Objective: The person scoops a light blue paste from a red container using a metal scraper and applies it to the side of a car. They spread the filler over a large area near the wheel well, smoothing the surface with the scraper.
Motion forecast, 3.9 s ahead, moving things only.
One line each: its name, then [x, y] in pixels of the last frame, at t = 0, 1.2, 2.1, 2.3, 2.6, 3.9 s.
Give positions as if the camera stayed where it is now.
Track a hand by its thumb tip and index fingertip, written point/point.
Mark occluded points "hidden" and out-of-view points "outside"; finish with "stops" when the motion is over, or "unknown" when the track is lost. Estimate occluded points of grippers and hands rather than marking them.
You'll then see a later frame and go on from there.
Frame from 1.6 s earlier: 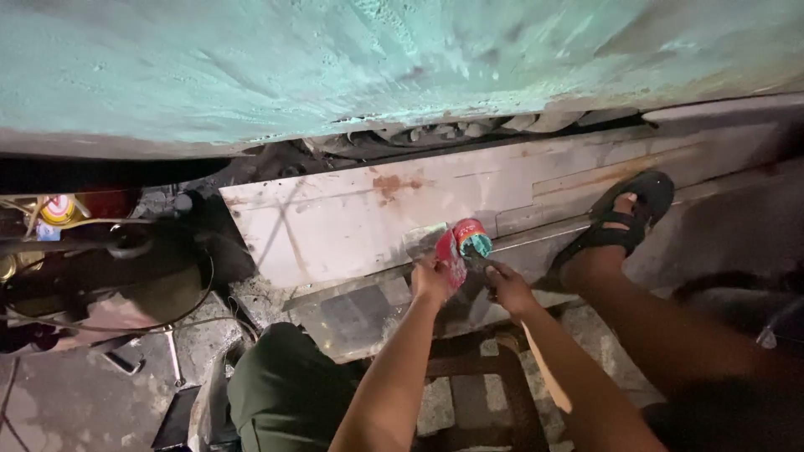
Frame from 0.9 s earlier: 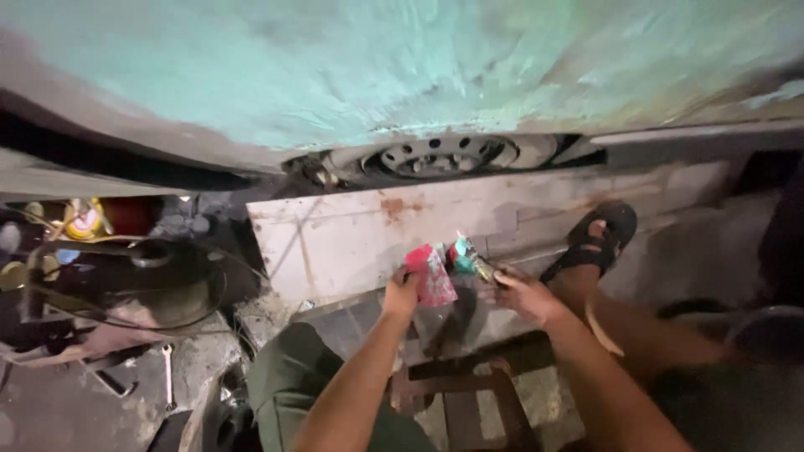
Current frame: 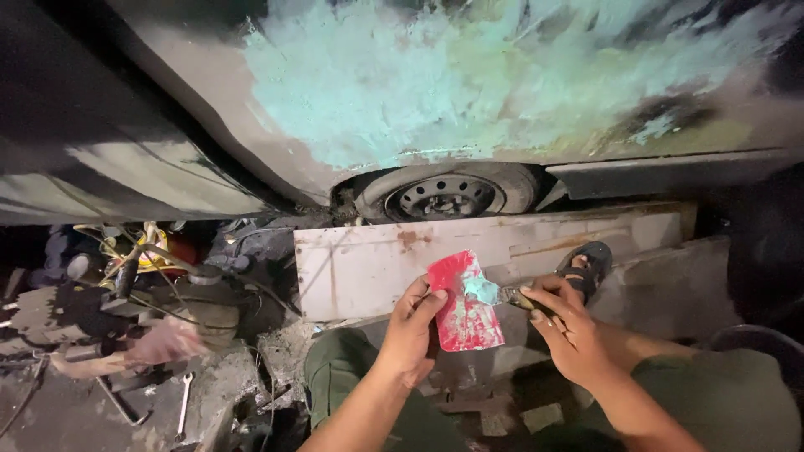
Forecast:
red plastic spreader: [464, 303] [442, 288] [445, 306] [418, 298] [444, 322] [383, 272]
narrow putty knife with handle: [507, 295] [488, 310] [485, 324] [495, 313] [495, 314] [482, 299]
left hand: [443, 290]/[451, 277] [437, 311]/[432, 283] [405, 335]/[434, 304] [410, 323]/[410, 309] [422, 316]/[431, 303] [367, 277]/[372, 272]
right hand: [536, 315]/[522, 290] [509, 320]/[495, 314] [502, 331]/[486, 326] [513, 326]/[498, 303] [509, 330]/[502, 306] [483, 304]/[495, 294]

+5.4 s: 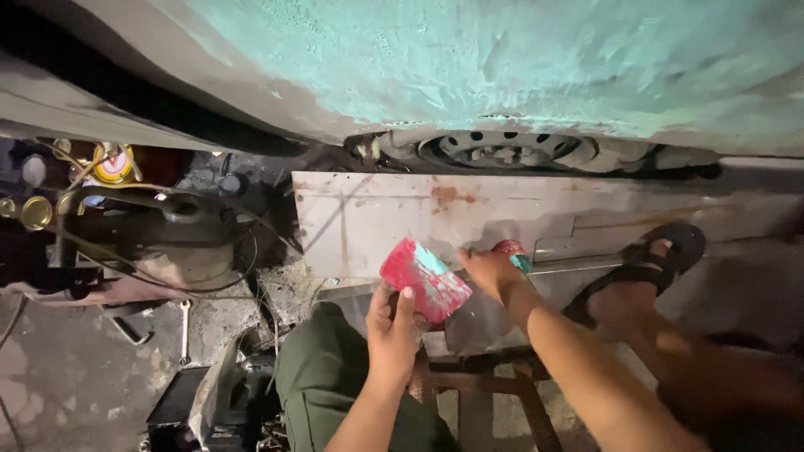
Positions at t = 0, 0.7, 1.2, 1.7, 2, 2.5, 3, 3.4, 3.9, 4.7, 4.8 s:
red plastic spreader: [425, 280] [494, 351] [518, 371] [519, 383] [508, 363] [584, 288] [643, 272] [652, 280] [599, 246] [675, 279] [662, 256]
wide metal scraper: [455, 256] [587, 408] [624, 400] outside outside [691, 348] [716, 292] [696, 282] [790, 298] outside outside
left hand: [406, 288]/[415, 282] [482, 387]/[479, 361] [516, 413]/[506, 388] [511, 432]/[504, 414] [490, 414]/[484, 389] [568, 335]/[541, 332] [614, 292]/[648, 257] [582, 292]/[653, 269] [578, 292]/[561, 277] [650, 275]/[653, 254] [624, 269]/[625, 252]
right hand: [485, 275]/[462, 251] [586, 401]/[595, 385] [618, 406]/[626, 358] outside/[672, 441] outside/[667, 435] [709, 365]/[719, 329] [721, 302]/[740, 267] [703, 291]/[722, 277] [790, 316]/outside outside outside

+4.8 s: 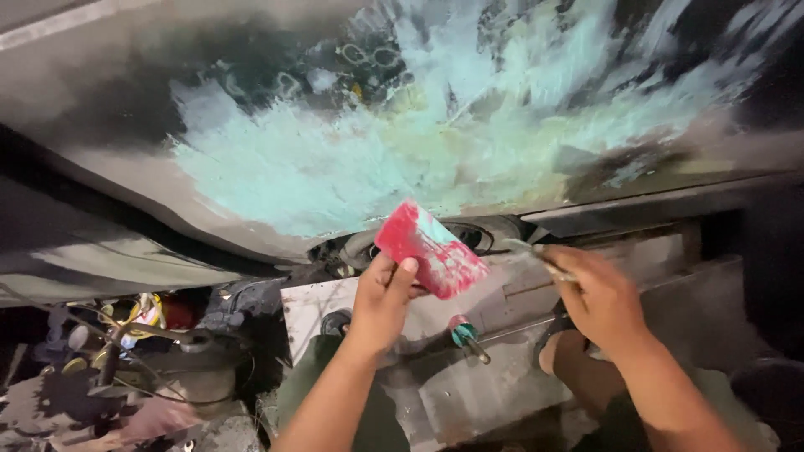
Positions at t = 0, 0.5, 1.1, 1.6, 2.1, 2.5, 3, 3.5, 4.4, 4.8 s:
red plastic spreader: [430, 250] [432, 254] [447, 267] [439, 298] [416, 280] [432, 281] [448, 280] [450, 304] [446, 275] [443, 294]
wide metal scraper: [530, 259] [490, 262] [494, 263] [480, 280] [519, 267] [484, 282] [493, 282] [482, 286] [489, 274] [501, 269]
left hand: [407, 258]/[418, 254] [431, 278]/[431, 286] [426, 293]/[435, 270] [423, 295]/[434, 289] [403, 283]/[413, 282] [427, 293]/[433, 275] [423, 307]/[436, 278] [432, 296]/[439, 305] [427, 290]/[443, 269] [425, 308]/[424, 309]
right hand: [550, 266]/[544, 256] [508, 266]/[511, 271] [517, 273]/[519, 274] [499, 291]/[485, 276] [529, 268]/[518, 264] [493, 290]/[504, 301] [505, 289]/[518, 294] [513, 304]/[497, 289] [492, 294]/[499, 285] [513, 279]/[516, 273]

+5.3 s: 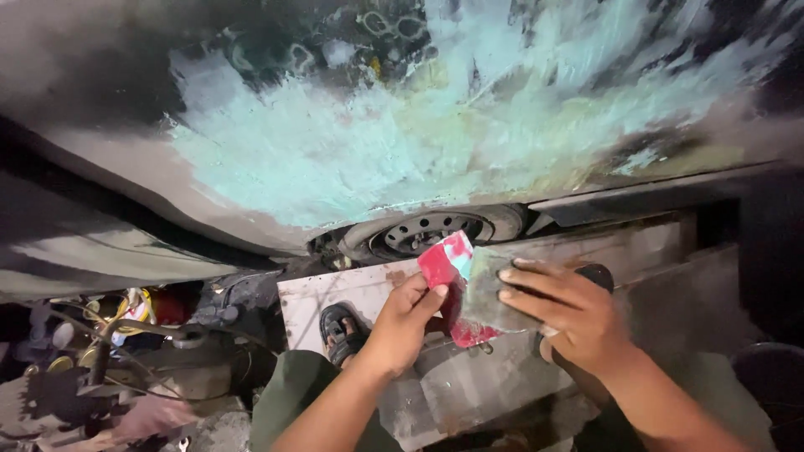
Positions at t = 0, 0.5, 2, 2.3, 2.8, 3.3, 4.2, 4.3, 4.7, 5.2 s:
red plastic spreader: [454, 284] [438, 262] [464, 270] [455, 284] [458, 290] [434, 265] [455, 284] [458, 287] [442, 279] [451, 274]
wide metal scraper: [501, 290] [525, 262] [508, 264] [536, 250] [499, 290] [542, 261] [545, 251] [545, 256] [513, 282] [512, 270]
left hand: [444, 287]/[458, 275] [426, 285]/[422, 305] [445, 301]/[452, 273] [425, 311]/[458, 276] [440, 284]/[452, 283] [420, 288]/[421, 300] [445, 298]/[442, 293] [443, 290]/[450, 288] [421, 278]/[429, 271] [441, 292]/[443, 281]
right hand: [532, 317]/[505, 293] [538, 274]/[549, 276] [518, 273]/[534, 281] [550, 264]/[542, 247] [534, 303]/[522, 281] [554, 275]/[559, 285] [556, 269]/[566, 247] [556, 275]/[554, 252] [544, 322]/[513, 286] [527, 281]/[527, 295]

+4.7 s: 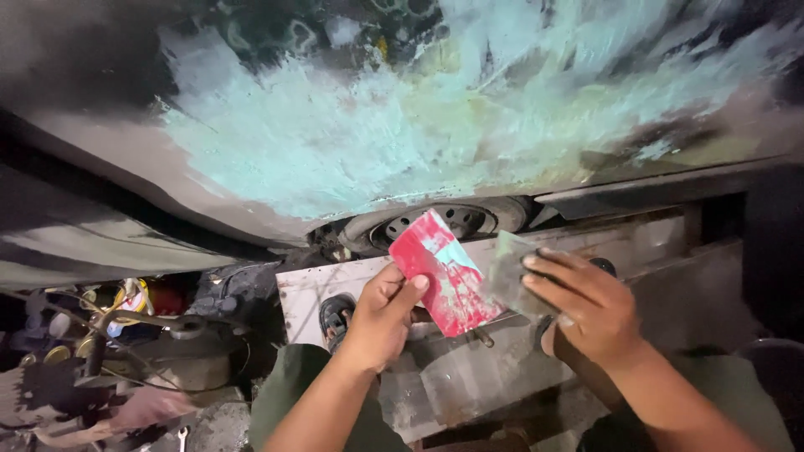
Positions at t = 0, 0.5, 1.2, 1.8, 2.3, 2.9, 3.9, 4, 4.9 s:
red plastic spreader: [445, 272] [455, 267] [461, 275] [431, 257] [466, 269] [480, 272] [456, 286] [446, 276] [456, 278]
wide metal scraper: [520, 276] [516, 263] [548, 256] [540, 246] [514, 264] [520, 267] [506, 278] [516, 259] [531, 259]
left hand: [424, 272]/[431, 264] [443, 286]/[446, 274] [446, 278]/[458, 273] [417, 278]/[422, 281] [446, 291]/[455, 265] [429, 306]/[467, 267] [435, 285]/[445, 277] [422, 281]/[431, 273] [430, 306]/[433, 311]
right hand: [552, 319]/[519, 280] [532, 275]/[532, 288] [548, 268]/[551, 253] [548, 265]/[555, 260] [527, 281]/[531, 278] [534, 280]/[532, 264] [544, 288]/[516, 280] [550, 272]/[528, 262] [547, 273]/[552, 278]

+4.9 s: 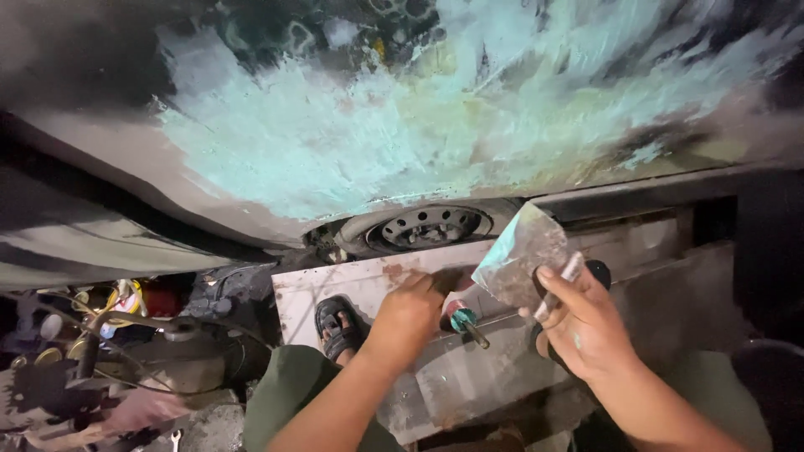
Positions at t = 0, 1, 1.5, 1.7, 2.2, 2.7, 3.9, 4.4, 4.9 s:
red plastic spreader: [452, 280] [416, 249] [484, 267] [464, 255] [459, 243] [472, 236] [494, 262] [591, 199] [652, 115]
wide metal scraper: [526, 261] [524, 249] [520, 253] [516, 259] [570, 222] [602, 200] [679, 208] [723, 223] [724, 226]
left hand: [427, 308]/[430, 313] [403, 276]/[405, 276] [451, 286]/[470, 262] [434, 279]/[448, 255] [444, 248]/[447, 241] [460, 242]/[458, 235] [481, 267]/[489, 272] [589, 209]/[574, 204] [624, 130]/[617, 130]
right hand: [542, 275]/[547, 280] [536, 274]/[542, 269] [523, 272]/[531, 264] [529, 279]/[531, 268] [585, 240]/[589, 240] [607, 211]/[615, 212] [687, 215]/[685, 210] [722, 233]/[735, 238] [727, 240]/[736, 237]

